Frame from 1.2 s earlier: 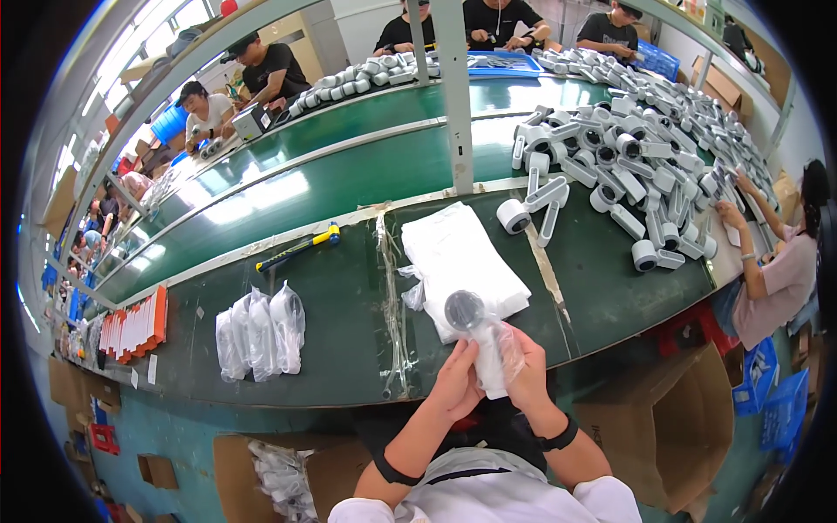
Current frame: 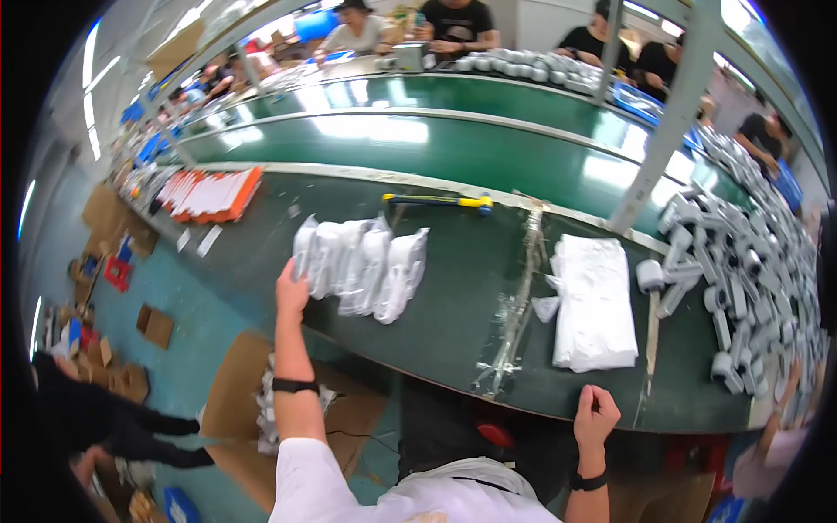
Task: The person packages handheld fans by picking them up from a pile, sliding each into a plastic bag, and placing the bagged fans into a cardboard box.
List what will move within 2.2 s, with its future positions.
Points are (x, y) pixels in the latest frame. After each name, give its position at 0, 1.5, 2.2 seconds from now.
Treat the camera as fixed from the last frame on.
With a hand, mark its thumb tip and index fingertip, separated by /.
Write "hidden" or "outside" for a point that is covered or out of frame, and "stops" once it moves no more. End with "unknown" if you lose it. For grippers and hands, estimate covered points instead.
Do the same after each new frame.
handheld fan in clear plastic bag: (305, 250) (324, 264) (324, 264)
white handheld fan: (677, 290) (705, 329) (605, 397)
left hand: (304, 274)/(294, 258) (582, 352)/(582, 348) (592, 338)/(591, 333)
right hand: (588, 386)/(587, 388) (704, 344)/(693, 346) (586, 418)/(588, 398)

